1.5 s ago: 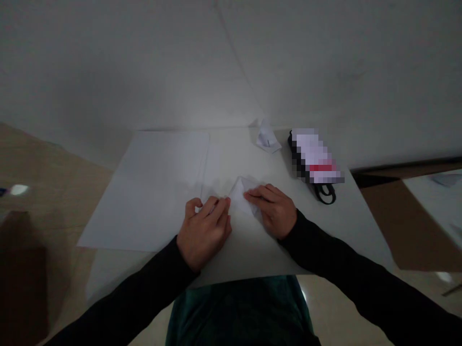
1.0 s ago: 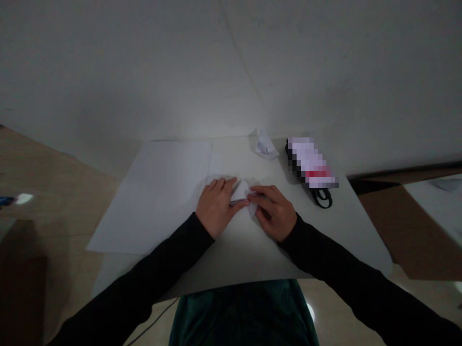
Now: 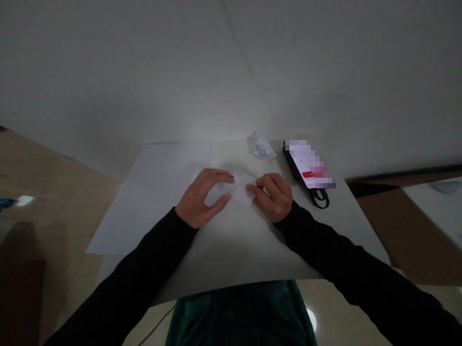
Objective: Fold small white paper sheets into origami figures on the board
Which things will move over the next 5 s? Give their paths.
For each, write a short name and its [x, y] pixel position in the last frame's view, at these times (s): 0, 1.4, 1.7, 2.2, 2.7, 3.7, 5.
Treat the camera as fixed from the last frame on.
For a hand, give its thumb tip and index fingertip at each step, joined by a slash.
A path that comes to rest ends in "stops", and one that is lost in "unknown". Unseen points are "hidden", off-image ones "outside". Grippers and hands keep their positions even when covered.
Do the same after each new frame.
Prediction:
left hand: [231, 199]/[234, 182] [230, 184]/[227, 183] [230, 183]/[230, 182] [228, 190]/[235, 183] [236, 194]/[240, 186] [237, 190]/[240, 189] [234, 214]/[229, 204]
right hand: [251, 190]/[247, 192] [242, 183]/[244, 184] [243, 184]/[244, 184] [242, 183]/[245, 185] [241, 183]/[244, 185] [252, 197]/[245, 190] [248, 198]/[234, 194]

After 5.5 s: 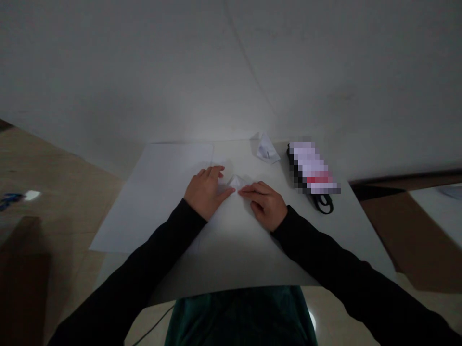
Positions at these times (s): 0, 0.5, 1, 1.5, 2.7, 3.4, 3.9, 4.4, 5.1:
white origami paper boat: [237, 186] [238, 187] [246, 181] [244, 186] [248, 195] [247, 192] [246, 191] [246, 192] [246, 197]
left hand: [232, 190]/[225, 172] [239, 194]/[237, 179] [239, 184]/[229, 168] [249, 200]/[248, 171] [242, 190]/[239, 168] [240, 185]/[245, 187] [247, 191]/[242, 173] [250, 195]/[252, 187] [245, 195]/[246, 194]
right hand: [254, 201]/[237, 195] [250, 194]/[248, 185] [252, 193]/[257, 176] [252, 198]/[265, 194] [252, 196]/[259, 188] [252, 199]/[257, 195] [249, 194]/[258, 187] [255, 194]/[250, 191] [252, 199]/[246, 194]

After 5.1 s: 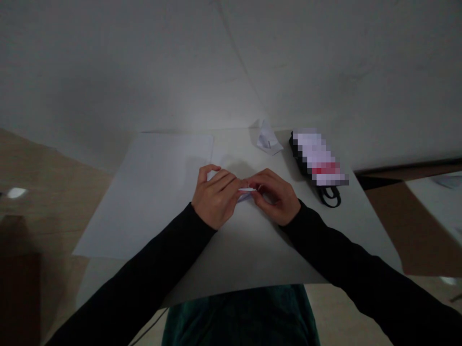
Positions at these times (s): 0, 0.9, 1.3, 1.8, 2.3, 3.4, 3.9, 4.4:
white origami paper boat: [246, 192] [248, 190] [247, 192] [247, 191] [247, 192] [228, 190] [225, 186] [224, 184]
left hand: [245, 190]/[247, 188] [242, 195]/[243, 195] [243, 195]/[243, 195] [243, 196]/[245, 195] [243, 196]/[245, 195] [222, 194]/[217, 194] [216, 191]/[214, 193] [216, 189]/[212, 189]
right hand: [253, 194]/[246, 188] [261, 185]/[258, 194] [251, 204]/[254, 194] [253, 195]/[250, 192] [250, 199]/[251, 196] [231, 190]/[239, 193] [231, 189]/[232, 188] [230, 187]/[233, 186]

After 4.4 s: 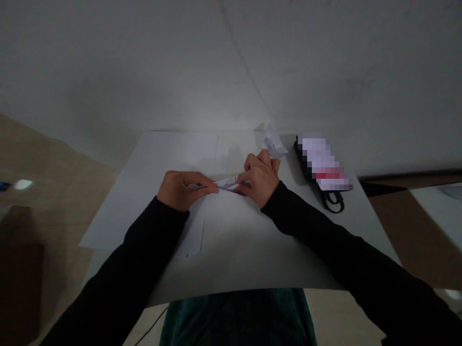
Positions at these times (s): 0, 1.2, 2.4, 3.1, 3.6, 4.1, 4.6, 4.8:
white origami paper boat: [228, 185] [234, 189] [235, 193] [232, 195] [228, 196] [230, 193] stops
left hand: [221, 189]/[216, 189] [223, 197]/[221, 198] [221, 192]/[219, 193] [228, 193]/[223, 189] [225, 192]/[221, 190] stops
right hand: [233, 187]/[236, 187] [234, 178]/[237, 178] [236, 184]/[237, 183] [231, 185]/[232, 182] [230, 188]/[238, 188] [236, 189]/[241, 189] [236, 183]/[237, 185] [235, 186]/[237, 185]

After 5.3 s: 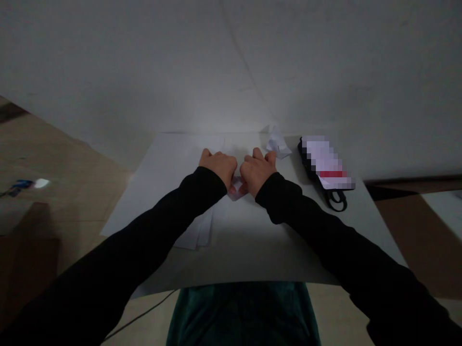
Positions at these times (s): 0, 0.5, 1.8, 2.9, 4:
white origami paper boat: [238, 188] [236, 191] [240, 183] [256, 153] [256, 153]
large white paper sheets: [166, 179] [166, 179] [166, 179] [174, 188] [178, 163]
left hand: [233, 190]/[225, 181] [231, 190]/[227, 187] [235, 180]/[232, 181] [161, 175]/[137, 167] [142, 167]/[124, 169]
right hand: [238, 185]/[242, 180] [241, 186]/[243, 186] [246, 174]/[244, 180] [217, 206]/[219, 190] [235, 168]/[239, 176]

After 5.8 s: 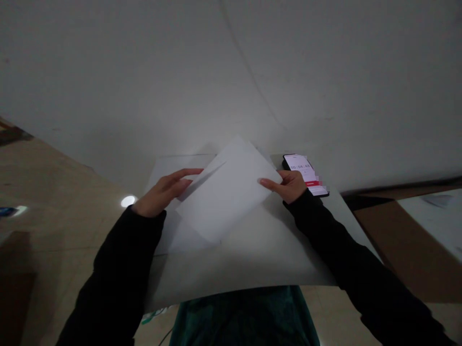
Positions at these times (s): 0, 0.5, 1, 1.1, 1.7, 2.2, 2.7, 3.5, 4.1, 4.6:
small white paper sheets: [228, 188] [250, 164] [246, 172] [244, 170] [245, 170] [247, 167] [245, 171] [250, 174] [252, 174] [254, 172]
left hand: [195, 181]/[203, 174] [226, 185]/[223, 170] [237, 181]/[221, 161] [234, 179]/[218, 162] [229, 179]/[224, 165] [231, 180]/[225, 164] [231, 179]/[225, 169] unknown
right hand: [261, 181]/[261, 177] [258, 170]/[259, 162] [246, 184]/[256, 169] [246, 189]/[254, 167] [245, 187]/[254, 184] [245, 186]/[253, 183] [250, 183]/[256, 176] [254, 187]/[257, 176] [252, 183]/[259, 181] [251, 183]/[259, 178]

